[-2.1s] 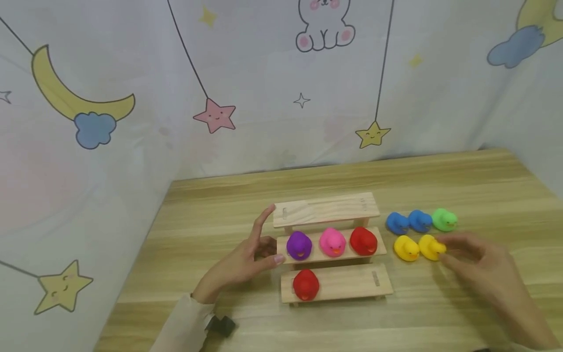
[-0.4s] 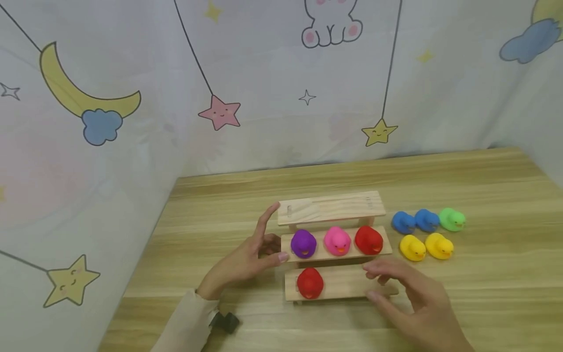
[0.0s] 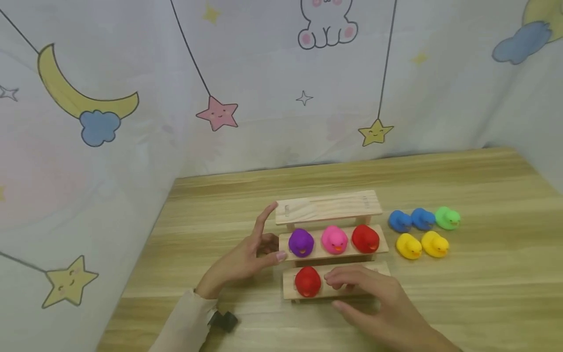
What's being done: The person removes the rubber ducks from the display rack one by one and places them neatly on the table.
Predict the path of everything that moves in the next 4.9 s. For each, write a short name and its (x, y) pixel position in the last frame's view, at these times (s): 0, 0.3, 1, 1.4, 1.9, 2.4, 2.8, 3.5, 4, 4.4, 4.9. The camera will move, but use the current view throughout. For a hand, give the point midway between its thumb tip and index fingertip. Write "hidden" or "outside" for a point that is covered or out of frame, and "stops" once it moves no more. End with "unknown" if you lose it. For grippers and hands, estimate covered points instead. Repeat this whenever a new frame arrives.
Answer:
red rubber duck: (308, 282) (308, 282) (308, 282) (308, 282) (308, 284) (319, 273) (345, 245) (397, 214) (435, 217) (455, 227) (463, 237)
right hand: (325, 290) (306, 289) (299, 293) (302, 294) (301, 291) (313, 281) (340, 251) (390, 213) (428, 218) (445, 227) (452, 238)

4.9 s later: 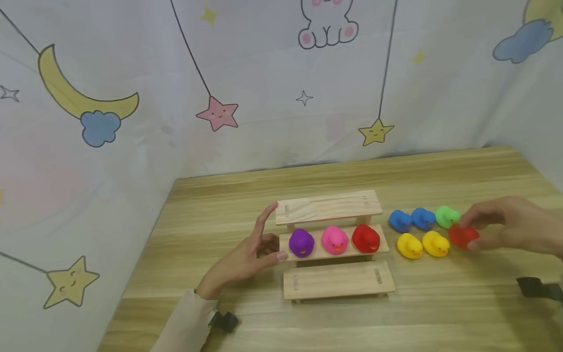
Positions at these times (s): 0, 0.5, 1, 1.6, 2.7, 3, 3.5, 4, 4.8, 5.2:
red rubber duck: (366, 239) (366, 239) (366, 239) (366, 239) (365, 240) (368, 238) (397, 228) (419, 236) (420, 266) (418, 272)
right hand: (452, 238) (454, 239) (455, 234) (428, 200) (361, 242) (366, 240) (398, 231) (418, 240) (415, 268) (413, 277)

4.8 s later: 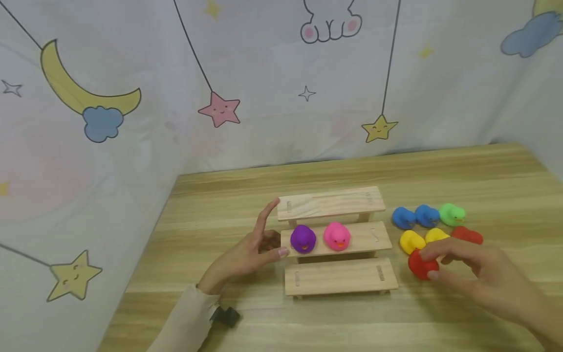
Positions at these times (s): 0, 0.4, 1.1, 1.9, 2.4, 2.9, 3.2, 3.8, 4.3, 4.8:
pink rubber duck: (337, 236) (337, 236) (337, 236) (337, 236) (337, 236) (337, 237) (336, 238) (386, 229) (420, 234) (448, 251)
right hand: (419, 266) (416, 275) (418, 272) (395, 240) (350, 230) (327, 239) (328, 240) (380, 235) (416, 240) (442, 253)

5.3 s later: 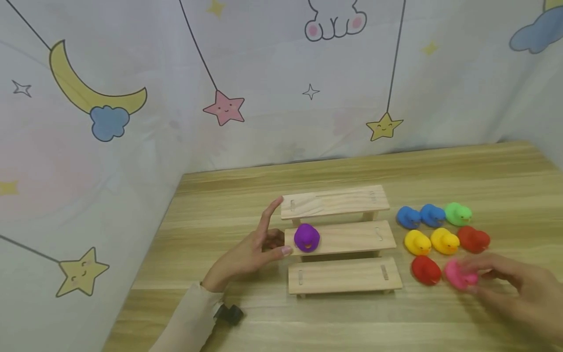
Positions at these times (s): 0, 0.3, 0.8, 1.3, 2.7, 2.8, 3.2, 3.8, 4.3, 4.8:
purple rubber duck: (306, 238) (306, 238) (306, 238) (306, 238) (307, 238) (307, 238) (333, 224) (417, 208) (470, 226) (496, 257)
right hand: (455, 276) (451, 276) (452, 259) (413, 225) (297, 238) (296, 237) (324, 226) (413, 213) (467, 225) (493, 255)

